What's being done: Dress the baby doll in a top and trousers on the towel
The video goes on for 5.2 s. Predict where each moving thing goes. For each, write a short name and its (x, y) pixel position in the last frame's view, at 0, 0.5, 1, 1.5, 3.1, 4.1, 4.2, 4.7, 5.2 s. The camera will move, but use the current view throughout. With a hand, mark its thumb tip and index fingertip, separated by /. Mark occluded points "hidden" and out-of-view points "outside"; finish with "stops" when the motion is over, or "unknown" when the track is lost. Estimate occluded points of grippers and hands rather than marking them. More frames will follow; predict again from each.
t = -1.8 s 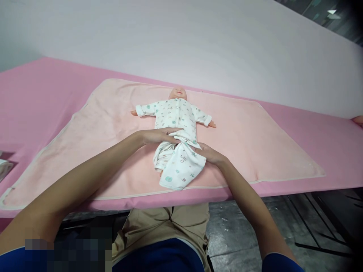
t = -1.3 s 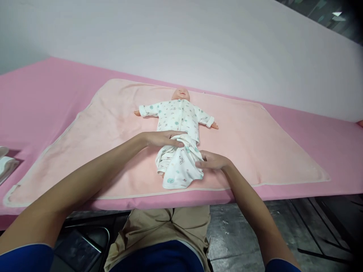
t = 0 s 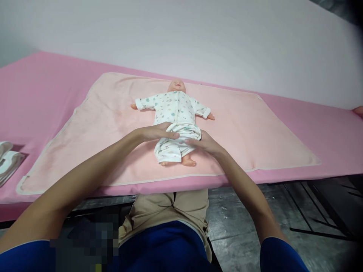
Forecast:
white patterned baby trousers: (178, 141) (180, 156) (182, 156) (185, 157) (180, 149) (175, 154) (175, 154) (176, 153) (177, 150)
right hand: (184, 143)/(180, 133) (181, 170)/(187, 153) (184, 170)/(190, 157) (192, 164)/(195, 158) (192, 158)/(192, 152) (201, 113)/(204, 122) (210, 118)/(213, 127) (184, 142)/(183, 143) (184, 147)/(184, 146)

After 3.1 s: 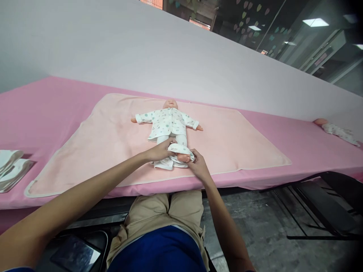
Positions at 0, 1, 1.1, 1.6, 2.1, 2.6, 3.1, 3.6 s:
left hand: (175, 154)/(176, 147) (149, 123)/(147, 128) (136, 124)/(136, 130) (168, 146)/(169, 144) (171, 153)/(167, 151) (166, 140)/(164, 142) (170, 138)/(167, 137) (170, 134)/(169, 137)
right hand: (185, 159)/(185, 155) (191, 124)/(194, 131) (199, 128)/(202, 136) (177, 146)/(177, 148) (178, 151)/(178, 151) (178, 142)/(185, 144) (174, 139)/(176, 131) (172, 141)/(172, 140)

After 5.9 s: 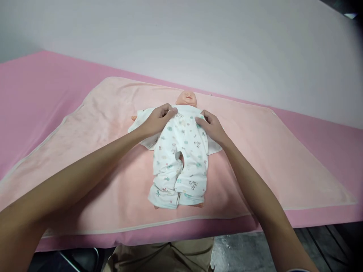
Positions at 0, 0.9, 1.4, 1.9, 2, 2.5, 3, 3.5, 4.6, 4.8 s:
white patterned baby trousers: (180, 151) (183, 152) (183, 153) (183, 161) (182, 165) (185, 157) (183, 162) (185, 159) (183, 186) (183, 186)
white patterned baby top: (179, 125) (179, 125) (179, 125) (179, 125) (179, 125) (179, 125) (179, 125) (179, 125) (179, 125) (183, 135)
left hand: (178, 112)/(170, 121) (180, 103)/(174, 109) (160, 167)/(159, 160) (154, 216)/(151, 212) (150, 222)/(148, 217) (187, 206)/(185, 205) (157, 168)/(159, 161) (166, 150)/(164, 151) (143, 131)/(132, 127) (144, 126)/(137, 129)
right hand: (196, 120)/(205, 127) (193, 107)/(196, 114) (179, 193)/(182, 183) (185, 210)/(185, 212) (191, 213)/(194, 208) (205, 207)/(208, 202) (222, 186)/(216, 176) (204, 154)/(206, 156) (221, 145)/(229, 148) (219, 139)/(225, 144)

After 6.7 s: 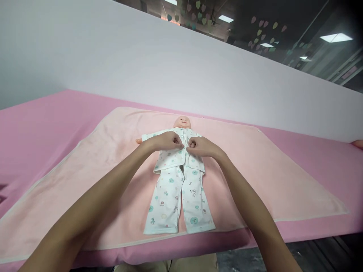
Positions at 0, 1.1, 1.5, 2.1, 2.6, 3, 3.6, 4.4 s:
left hand: (183, 148)/(179, 150) (183, 149)/(179, 152) (185, 149)/(179, 151) (185, 148)/(180, 149) (183, 150)/(181, 148) (183, 140)/(179, 139) (184, 139)/(178, 140) (183, 139)/(176, 140)
right hand: (186, 150)/(192, 150) (187, 152)/(187, 149) (184, 154)/(188, 149) (186, 149)/(187, 150) (186, 149)/(187, 150) (191, 141)/(187, 137) (186, 137)/(187, 136) (185, 140)/(187, 138)

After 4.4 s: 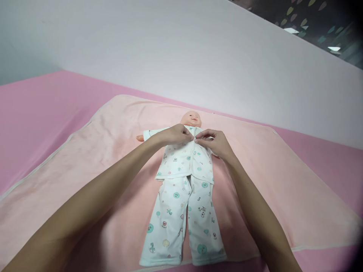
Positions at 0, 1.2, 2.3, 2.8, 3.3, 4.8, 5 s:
left hand: (193, 141)/(184, 141) (195, 139)/(185, 141) (190, 127)/(191, 127) (194, 126)/(194, 127) (195, 126)/(191, 127) stops
right hand: (196, 142)/(197, 139) (194, 138)/(196, 141) (197, 131)/(195, 128) (196, 127)/(197, 127) (195, 128)/(195, 125) (195, 132)/(196, 130) (194, 130)/(195, 130)

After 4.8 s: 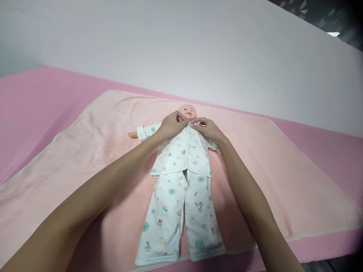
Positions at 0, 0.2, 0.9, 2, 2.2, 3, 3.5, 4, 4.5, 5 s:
white patterned baby top: (183, 150) (183, 150) (189, 158) (185, 162) (185, 162) (185, 149) stops
left hand: (189, 123)/(185, 121) (188, 122)/(185, 121) (158, 174)/(152, 174) outside outside (186, 150)/(175, 148) (186, 149)/(177, 150) (187, 150)/(182, 151) (187, 134)/(183, 136) (186, 137)/(184, 138)
right hand: (191, 126)/(192, 124) (190, 124)/(191, 124) (213, 175)/(212, 177) outside (236, 263)/(235, 253) (191, 149)/(193, 150) (189, 152)/(191, 151) (190, 150)/(191, 148) (188, 136)/(190, 136) (187, 138)/(189, 138)

